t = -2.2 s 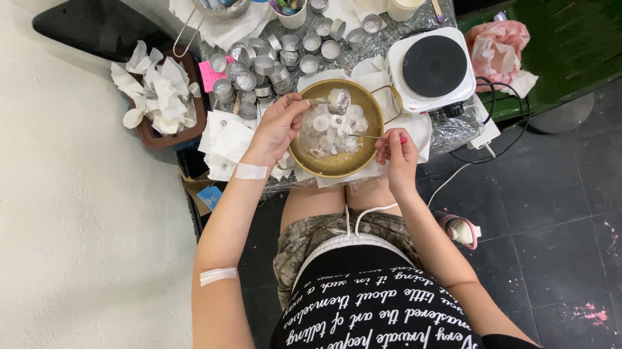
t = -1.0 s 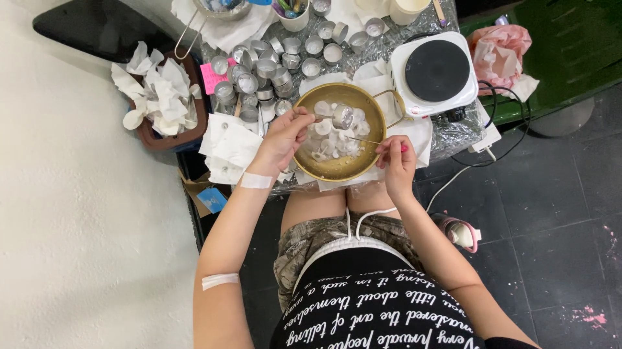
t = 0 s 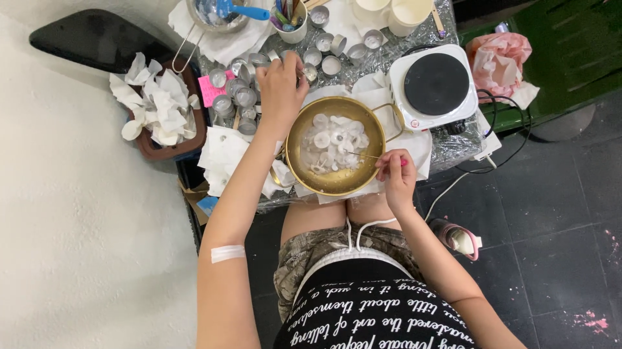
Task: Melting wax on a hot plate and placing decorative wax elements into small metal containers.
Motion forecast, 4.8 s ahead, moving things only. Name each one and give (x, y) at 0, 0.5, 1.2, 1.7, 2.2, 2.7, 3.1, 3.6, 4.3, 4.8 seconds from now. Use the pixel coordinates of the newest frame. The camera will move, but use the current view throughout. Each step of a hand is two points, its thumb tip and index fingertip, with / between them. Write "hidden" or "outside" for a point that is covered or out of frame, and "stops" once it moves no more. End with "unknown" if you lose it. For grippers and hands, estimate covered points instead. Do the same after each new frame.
pink-handled needle tool: (381, 158) (378, 161) (378, 164) (378, 165) (378, 166) (385, 169) (462, 155) (467, 88) (482, 93) (387, 145)
aluminum tealight cup with wax: (331, 65) (331, 65) (331, 65) (331, 65) (361, 70) (445, 87) (440, 82) stops
left hand: (302, 77)/(299, 67) (319, 76)/(317, 67) (322, 74)/(323, 65) (324, 75)/(324, 66) (352, 82)/(353, 72) (433, 94)/(442, 86) (343, 143)/(337, 131) (291, 190)/(280, 189) (295, 194)/(283, 191) (291, 194)/(278, 192)
right hand: (397, 155)/(388, 159) (393, 158)/(384, 161) (393, 160)/(383, 165) (394, 161)/(383, 165) (392, 162)/(383, 166) (401, 166)/(390, 171) (473, 147)/(462, 150) (479, 78)/(475, 85) (490, 87)/(483, 96) (397, 149)/(393, 145)

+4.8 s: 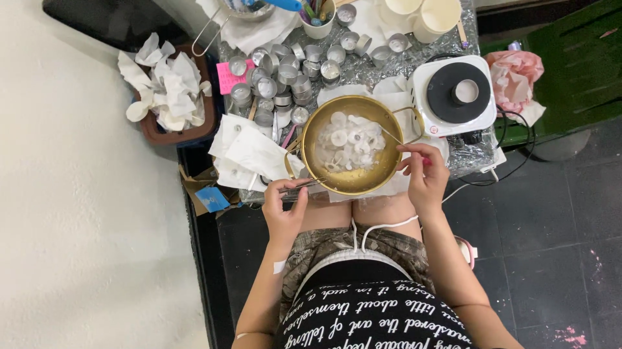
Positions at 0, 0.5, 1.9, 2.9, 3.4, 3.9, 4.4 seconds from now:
metal tweezers: (303, 185) (310, 179) (351, 165) hidden hidden (282, 136) hidden
pink-handled needle tool: (405, 147) (438, 143) (386, 162) (416, 158) (408, 164) (405, 151) (413, 154)
left hand: (305, 189)/(293, 185) (310, 182)/(299, 177) (347, 175)/(348, 166) (339, 103)/(341, 94) (353, 80)/(357, 69) (276, 131)/(270, 124) (301, 156)/(285, 140)
right hand: (415, 153)/(410, 148) (441, 147)/(439, 144) (393, 168)/(390, 160) (418, 160)/(421, 159) (409, 164)/(412, 163) (409, 154)/(409, 150) (417, 157)/(418, 152)

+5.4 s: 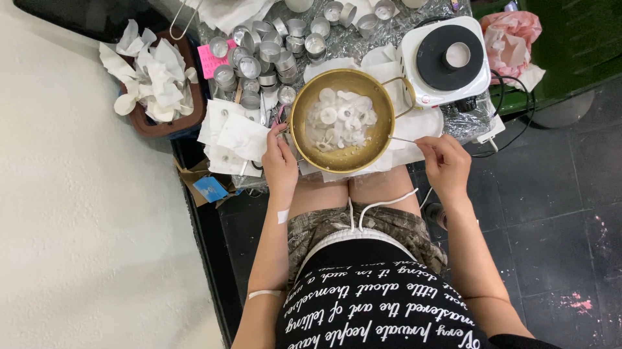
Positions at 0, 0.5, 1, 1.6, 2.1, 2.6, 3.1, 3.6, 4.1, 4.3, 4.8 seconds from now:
gold two-handled pan with wax pieces: (342, 121) (342, 121) (342, 121) (342, 121) (345, 119) (343, 121) (342, 121) (334, 118) (314, 25) outside outside
pink-handled needle tool: (415, 142) (411, 142) (412, 146) (420, 141) (404, 143) (400, 147) (414, 153) (423, 139) hidden hidden hidden
left hand: (280, 139)/(283, 125) (282, 138)/(284, 124) (281, 137)/(284, 124) (285, 143)/(287, 134) (287, 147)/(294, 136) (286, 147)/(293, 136) (286, 148)/(290, 134) (275, 158)/(280, 140) (276, 122)/(266, 86) (315, 72)/(303, 43) (349, 39)/(323, 22)
right hand: (423, 142)/(421, 140) (418, 141)/(416, 144) (419, 143)/(412, 151) (430, 142)/(421, 148) (411, 146)/(403, 147) (402, 152)/(397, 150) (421, 156)/(420, 150) (425, 147)/(420, 150) (383, 120)/(390, 130) (385, 81)/(392, 89) (359, 21)/(377, 27)

